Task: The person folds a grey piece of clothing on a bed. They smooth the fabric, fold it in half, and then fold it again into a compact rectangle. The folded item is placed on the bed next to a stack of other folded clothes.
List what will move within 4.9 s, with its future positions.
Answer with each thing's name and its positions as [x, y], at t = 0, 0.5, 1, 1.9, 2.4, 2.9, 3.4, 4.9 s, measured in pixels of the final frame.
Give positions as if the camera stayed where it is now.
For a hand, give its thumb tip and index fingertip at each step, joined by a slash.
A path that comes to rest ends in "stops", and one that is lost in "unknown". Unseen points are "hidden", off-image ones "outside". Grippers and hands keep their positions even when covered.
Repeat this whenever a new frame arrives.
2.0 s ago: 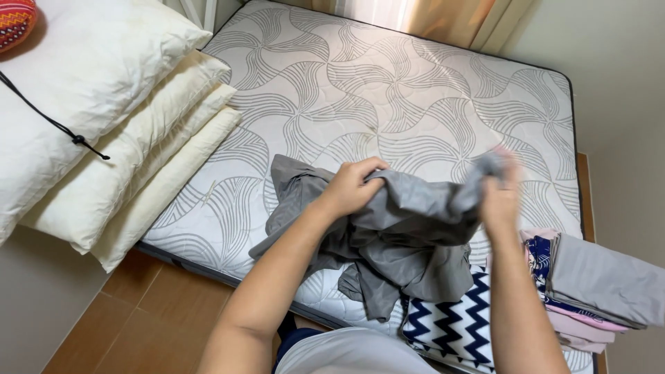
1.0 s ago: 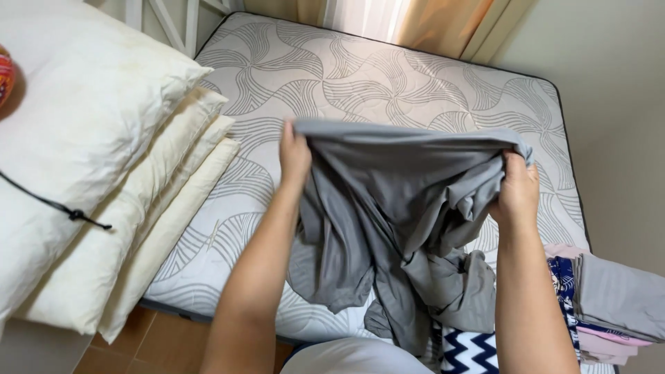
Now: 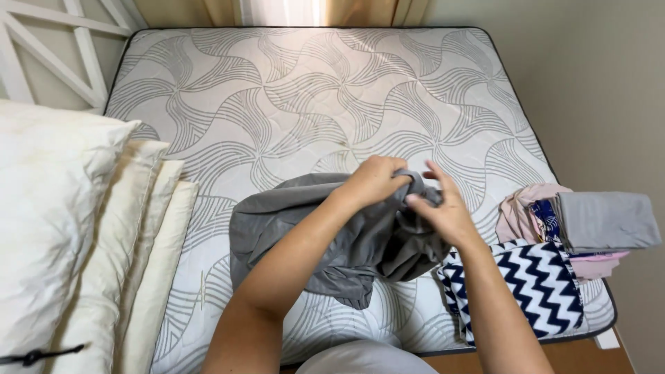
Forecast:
grey striped cloth: [348, 237] [373, 230] [391, 259] [415, 263] [415, 223] [424, 223] [410, 248] [348, 294]
left hand: [408, 175]/[404, 170] [353, 215]/[354, 206] [427, 204]/[422, 193] [451, 200]/[445, 194] [337, 210]/[333, 199] [276, 180]/[277, 171] [335, 165]/[352, 157] [291, 244]/[284, 236]
right hand: [420, 193]/[427, 166] [466, 169]/[458, 170] [421, 211]/[415, 180] [427, 221]/[423, 191] [492, 157]/[486, 169] [529, 162]/[527, 159] [459, 213]/[458, 209] [433, 265]/[421, 265]

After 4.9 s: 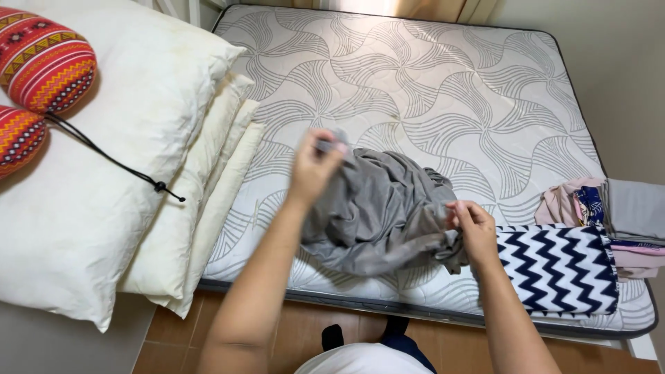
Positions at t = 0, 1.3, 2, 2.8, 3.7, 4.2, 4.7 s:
grey striped cloth: [379, 211] [430, 207] [424, 209] [426, 176] [423, 187] [445, 174] [431, 178]
left hand: [340, 148]/[335, 141] [426, 178]/[426, 172] [436, 149]/[426, 130] [381, 149]/[383, 129] [434, 148]/[446, 128] [394, 195]/[391, 180] [413, 219]/[410, 195]
right hand: [460, 204]/[448, 206] [515, 143]/[502, 146] [428, 137]/[425, 135] [540, 72]/[522, 77] [458, 139]/[449, 131] [521, 111]/[517, 105] [535, 121]/[535, 109]

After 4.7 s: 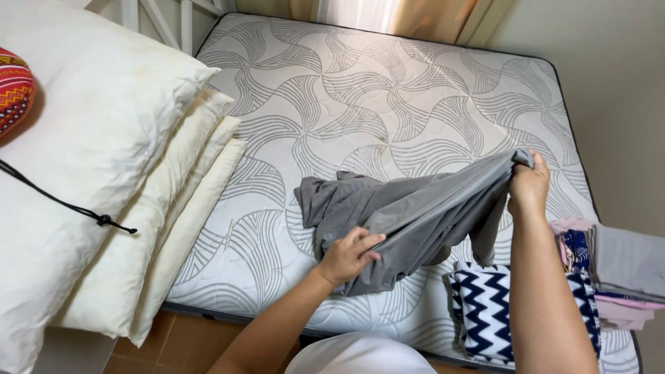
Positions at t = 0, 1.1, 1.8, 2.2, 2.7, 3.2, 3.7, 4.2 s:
grey striped cloth: [405, 216] [414, 190] [445, 219] [434, 216] [403, 215] [405, 183] [466, 101] [403, 178]
left hand: [381, 261]/[380, 235] [294, 79]/[293, 92] [377, 186]/[381, 179] [414, 123]/[429, 109] [383, 150]/[376, 141] [349, 133]/[357, 143] [354, 62]/[363, 46] [346, 212]/[345, 198]
right hand: [517, 163]/[516, 151] [579, 211]/[584, 199] [569, 179]/[579, 179] [515, 183]/[512, 177] [449, 230]/[451, 200] [481, 131]/[459, 127] [517, 127]/[533, 109] [502, 255]/[498, 251]

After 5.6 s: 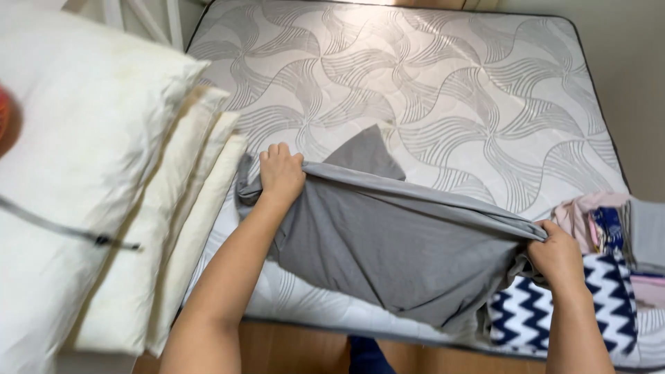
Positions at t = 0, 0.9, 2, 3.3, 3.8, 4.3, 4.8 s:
grey striped cloth: [390, 239] [390, 193] [397, 188] [410, 188] [434, 275] [421, 253] [401, 193]
left hand: [299, 169]/[298, 163] [309, 201]/[296, 195] [328, 218]/[321, 193] [343, 201]/[341, 187] [307, 245]/[321, 213] [329, 192]/[333, 173] [339, 164]/[339, 152]
right hand: [535, 237]/[533, 226] [395, 239]/[393, 238] [424, 255]/[403, 259] [504, 222]/[482, 212] [618, 274]/[581, 240] [555, 232]/[532, 221] [466, 167]/[460, 167]

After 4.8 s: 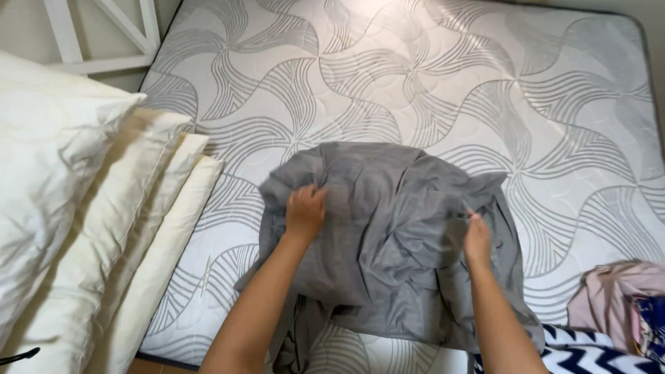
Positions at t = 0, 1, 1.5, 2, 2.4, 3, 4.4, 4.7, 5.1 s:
grey striped cloth: [393, 241] [377, 234] [371, 221] [379, 230] [378, 235] [370, 238] [385, 233] stops
left hand: [323, 204]/[324, 191] [252, 154]/[245, 147] [257, 270]/[255, 253] [240, 286]/[245, 270] [310, 300]/[327, 278] [315, 279]/[326, 262] [461, 322]/[470, 312] [466, 330]/[469, 315] [472, 235]/[468, 229]
right hand: [475, 216]/[469, 211] [305, 309]/[330, 313] [309, 268]/[321, 257] [300, 297]/[304, 285] [416, 328]/[431, 337] [500, 336]/[483, 335] [549, 329]/[549, 333] [544, 283]/[542, 283] [500, 215]/[493, 219]

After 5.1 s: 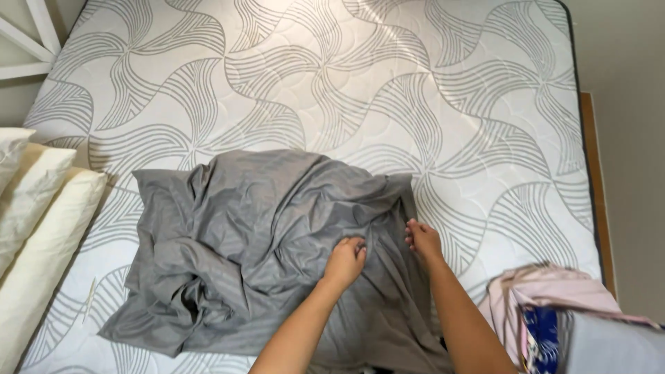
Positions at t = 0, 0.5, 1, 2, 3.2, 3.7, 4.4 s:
grey striped cloth: [279, 255] [300, 240] [298, 234] [280, 247] [298, 239] [247, 256] [261, 250]
left hand: [364, 250]/[363, 242] [301, 153]/[300, 146] [292, 152]/[291, 139] [377, 291]/[373, 265] [259, 321]/[262, 311] [149, 304]/[132, 288] [142, 297]/[146, 295]
right hand: [410, 221]/[406, 226] [402, 167]/[401, 168] [444, 155]/[449, 149] [409, 258]/[418, 267] [369, 298]/[377, 282] [162, 308]/[144, 275] [189, 331]/[188, 310]

